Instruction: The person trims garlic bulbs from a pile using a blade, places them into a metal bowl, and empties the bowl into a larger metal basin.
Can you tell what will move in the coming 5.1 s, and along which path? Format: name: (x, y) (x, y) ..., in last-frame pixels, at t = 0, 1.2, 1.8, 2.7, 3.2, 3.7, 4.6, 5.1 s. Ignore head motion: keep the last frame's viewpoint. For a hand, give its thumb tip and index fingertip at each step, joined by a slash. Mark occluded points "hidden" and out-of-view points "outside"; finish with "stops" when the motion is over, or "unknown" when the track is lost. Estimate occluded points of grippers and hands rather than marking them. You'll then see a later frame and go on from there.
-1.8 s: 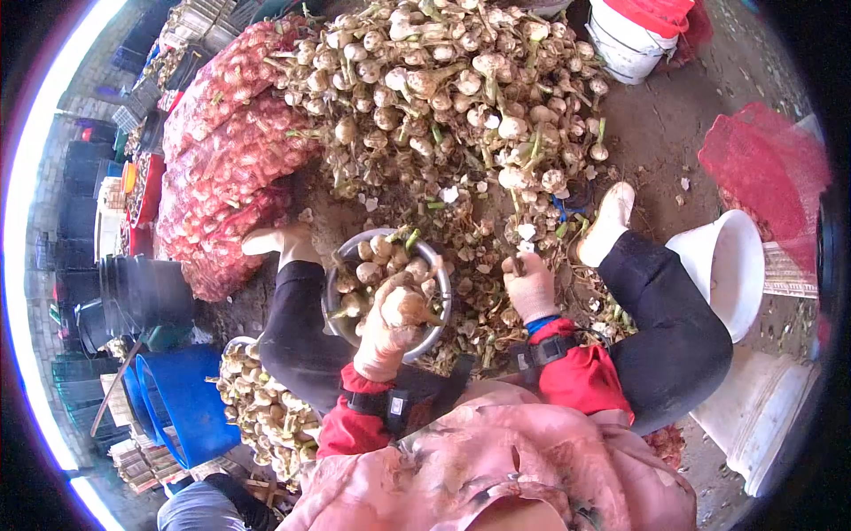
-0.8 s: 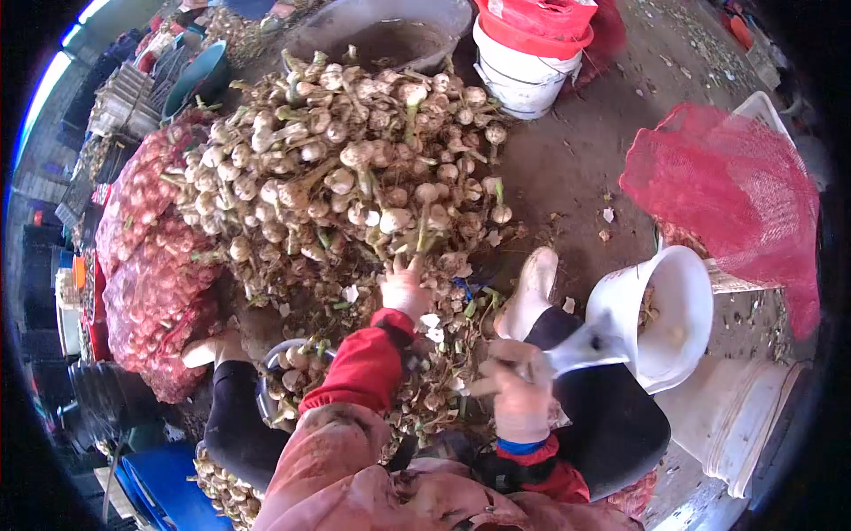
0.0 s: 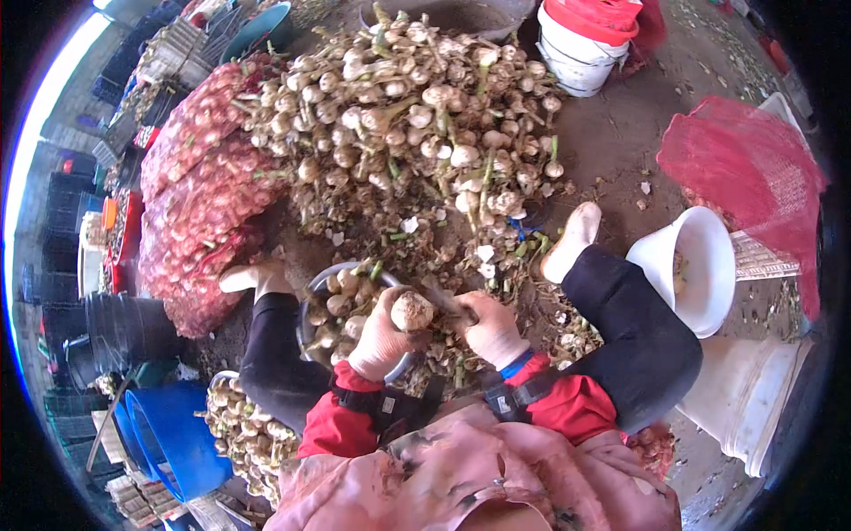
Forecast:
wide-bladed knife with wooden handle: (443, 300) (403, 330) (525, 258) (563, 274) (549, 257) (523, 119) (536, 206) (559, 252)
garlic bulb: (411, 312) (360, 313) (398, 341) (372, 331) (358, 326) (358, 326) (358, 326) hidden
small garlic bulb: hidden hidden hidden hidden hidden hidden (412, 197) (435, 199)
left hand: (437, 339)/(413, 289) (349, 323)/(361, 303) (399, 285)/(390, 263) (478, 297)/(481, 262) (421, 325)/(425, 311) (345, 349)/(323, 322) (399, 313)/(393, 291) (450, 212)/(443, 202)
right hand: (453, 320)/(449, 306) (418, 328)/(415, 315) (489, 276)/(494, 269) (527, 279)/(529, 276) (512, 271)/(518, 263) (503, 141)/(505, 133) (532, 214)/(542, 204) (506, 261)/(515, 250)

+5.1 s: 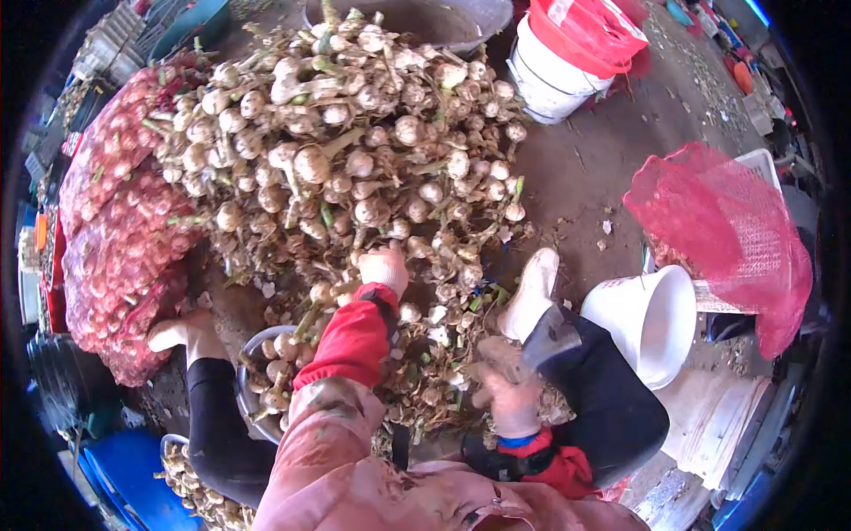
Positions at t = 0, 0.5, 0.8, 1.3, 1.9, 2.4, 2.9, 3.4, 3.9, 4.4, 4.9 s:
wide-bladed knife with wooden handle: (539, 348) (515, 334) (624, 359) (668, 369) (518, 345) (380, 438) (377, 441) (375, 443) (445, 336) (434, 338) (374, 431)
small garlic bulb: (380, 252) (413, 327) (529, 375) hidden hidden hidden hidden hidden hidden hidden hidden
large garlic bulb: (371, 211) (371, 211) (371, 211) (398, 250) (423, 344) (388, 432) (380, 484) (313, 461) (279, 419) hidden hidden
garlic bulb: (322, 293) (322, 293) (322, 293) (322, 293) (322, 293) (322, 293) (322, 293) (322, 293) (322, 293) (322, 293) (335, 414)
left hand: (396, 263)/(387, 250) (407, 332)/(420, 302) (451, 373)/(450, 331) (399, 275)/(392, 232) (425, 366)/(400, 311) (406, 447)/(374, 404) (401, 480)/(353, 440) (304, 479)/(309, 433) (285, 419)/(263, 393) (318, 329)/(304, 292) (370, 455)/(323, 402)
right hand: (479, 360)/(486, 342) (469, 364)/(469, 341) (557, 373)/(564, 362) (634, 347)/(642, 329) (485, 384)/(486, 366) (418, 432)/(413, 424) (456, 369)/(461, 365) (378, 439)/(378, 429) (414, 374)/(417, 364) (396, 365)/(399, 347) (379, 438)/(374, 425)

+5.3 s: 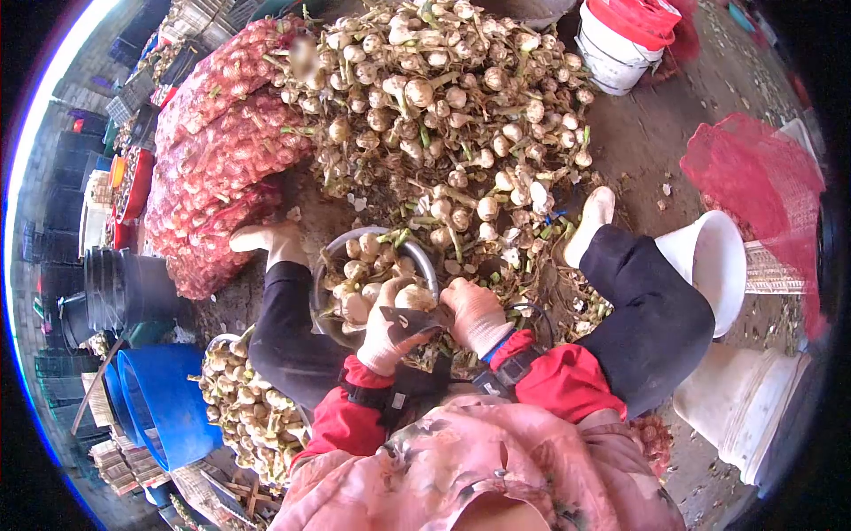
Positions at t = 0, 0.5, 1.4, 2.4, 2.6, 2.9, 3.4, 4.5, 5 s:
wide-bladed knife with wooden handle: (418, 320) (443, 301) (498, 248) (426, 285) (417, 296) (424, 309) (427, 309) (483, 279) (438, 306)
garlic bulb: (414, 300) (348, 283) (441, 279) (421, 256) (376, 264) (376, 264) hidden hidden hidden
garlic bulb: hidden hidden (375, 215) (297, 300) (338, 312) (395, 301) (397, 304) (377, 309) (386, 292)
left hand: (441, 329)/(410, 279) (345, 301)/(358, 268) (403, 227)/(392, 215) (292, 304)/(299, 282) (347, 317)/(331, 277) (414, 322)/(398, 281) (417, 318)/(391, 275) (404, 326)/(376, 285) (392, 303)/(391, 268)
right hand: (453, 308)/(446, 303) (451, 292)/(451, 284) (472, 278)/(475, 271) (426, 296)/(417, 280) (411, 308)/(405, 287) (448, 310)/(444, 300) (447, 318)/(441, 306) (470, 278)/(472, 274) (451, 307)/(448, 300)

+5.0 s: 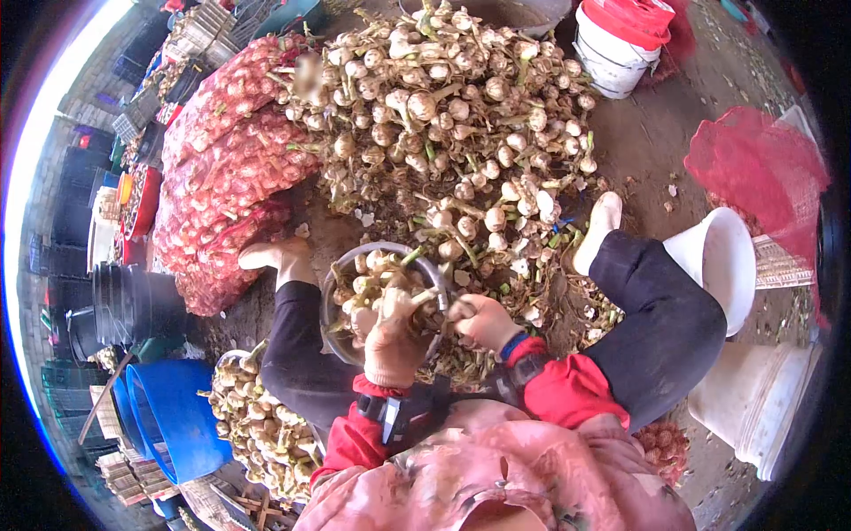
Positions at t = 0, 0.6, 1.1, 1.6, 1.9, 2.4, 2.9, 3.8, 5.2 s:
wide-bladed knife with wooden handle: (448, 319) (643, 235) (659, 237) (474, 278) (432, 284) (399, 357) (460, 300) (474, 282) (405, 352)
garlic bulb: (395, 305) (571, 216) (581, 221) (440, 318) (352, 327) (352, 327) hidden hidden hidden
long-stemmed garlic bulb: hidden (451, 209) (445, 214) (286, 301) (311, 355) (383, 345) (360, 349) (330, 327) hidden
large garlic bulb: hidden (457, 246) (457, 246) (457, 246) (457, 246) (457, 246) (457, 246) (457, 246) (415, 320)
left hand: (401, 316)/(399, 282) (484, 246)/(471, 233) (448, 217)/(443, 215) (289, 318)/(291, 289) (329, 358)/(315, 328) (420, 365)/(387, 320) (389, 359)/(361, 317) (347, 332)/(326, 315) (431, 367)/(398, 309)
right hand: (461, 319)/(458, 312) (586, 246)/(590, 235) (593, 245)/(603, 237) (462, 321)/(458, 313) (423, 326)/(418, 306) (435, 345)/(429, 338) (472, 294)/(474, 292) (468, 289)/(470, 279) (441, 339)/(438, 333)

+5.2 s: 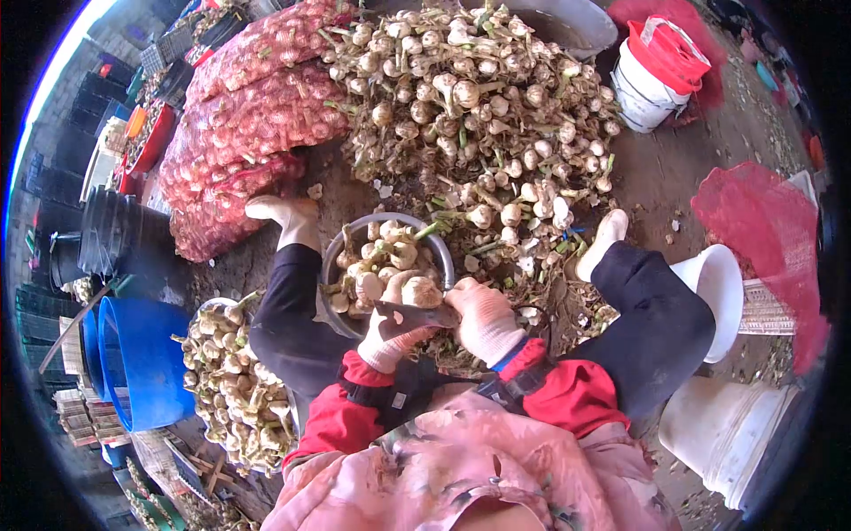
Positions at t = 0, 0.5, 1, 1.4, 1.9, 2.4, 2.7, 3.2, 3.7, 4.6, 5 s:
wide-bladed knife with wooden handle: (418, 317) (419, 308) (421, 299) (510, 247) (548, 240) (600, 231) (558, 224) (492, 256) (436, 306) (473, 275) (480, 283)
large garlic bulb: (422, 293) (405, 315) (371, 276) (396, 285) (394, 264) hidden hidden hidden hidden hidden hidden
green-stemmed garlic bulb: (480, 216) (480, 216) (480, 216) (480, 216) (481, 215) (441, 217) (449, 201) (459, 239) (435, 282) (397, 256) (341, 253)
left hand: (447, 332)/(422, 270) (429, 312)/(421, 295) (363, 276)/(398, 256) (409, 290)/(397, 274) (403, 288)/(398, 269) (457, 242)/(462, 215) (454, 220)/(457, 200) (481, 265)/(454, 212) (458, 314)/(433, 264) (370, 261)/(409, 238) (355, 264)/(325, 234)
right hand: (455, 310)/(454, 303) (496, 277)/(497, 275) (445, 299)/(442, 283) (492, 254)/(500, 244) (481, 219)/(486, 209) (551, 249)/(552, 240) (520, 248)/(525, 239) (496, 274)/(499, 257) (466, 304)/(464, 295) (471, 283)/(474, 278) (467, 291)/(471, 280)

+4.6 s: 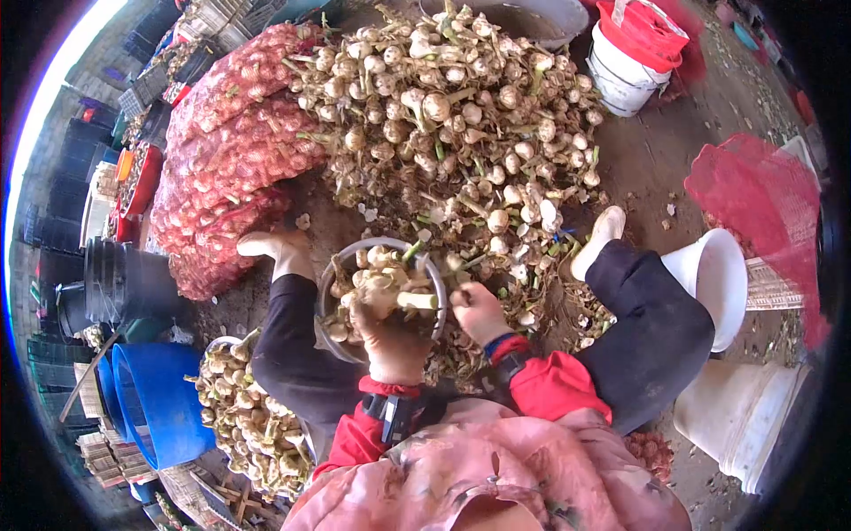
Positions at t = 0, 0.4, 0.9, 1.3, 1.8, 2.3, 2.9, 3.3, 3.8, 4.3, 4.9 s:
wide-bladed knife with wooden handle: (461, 295) (472, 299) (454, 289) (467, 255) (226, 176) (168, 264) (138, 337) (129, 369) (225, 120) (530, 223) (232, 304)
small metal bowl: (380, 300) (380, 300) (378, 300) (395, 297) (207, 303) (197, 432) (163, 442) (134, 437) (172, 228) (453, 263) (359, 368)
green-stemmed garlic bulb: (376, 295) (329, 288) hidden hidden hidden hidden hidden hidden hidden hidden hidden
small garlic bulb: hidden hidden hidden hidden hidden hidden (201, 498) (201, 498) (201, 498) (237, 430) outside
left hand: (349, 304)/(388, 274) (344, 297)/(311, 272) (300, 273)/(312, 275) (327, 295)/(341, 303) (179, 321)/(195, 303) (204, 475)/(205, 458) (226, 461)/(224, 464) (246, 502)/(244, 498) (347, 449)/(333, 439) (335, 378)/(333, 371) (265, 517)/(260, 518)
right hand: (461, 303)/(462, 298) (460, 309)/(463, 297) (439, 308)/(444, 302) (453, 285)/(458, 279) (251, 243)/(241, 223) (198, 427)/(187, 429) (185, 423)/(178, 425) (147, 395)/(142, 386) (264, 184)/(240, 172) (501, 248)/(513, 234) (264, 332)/(242, 292)

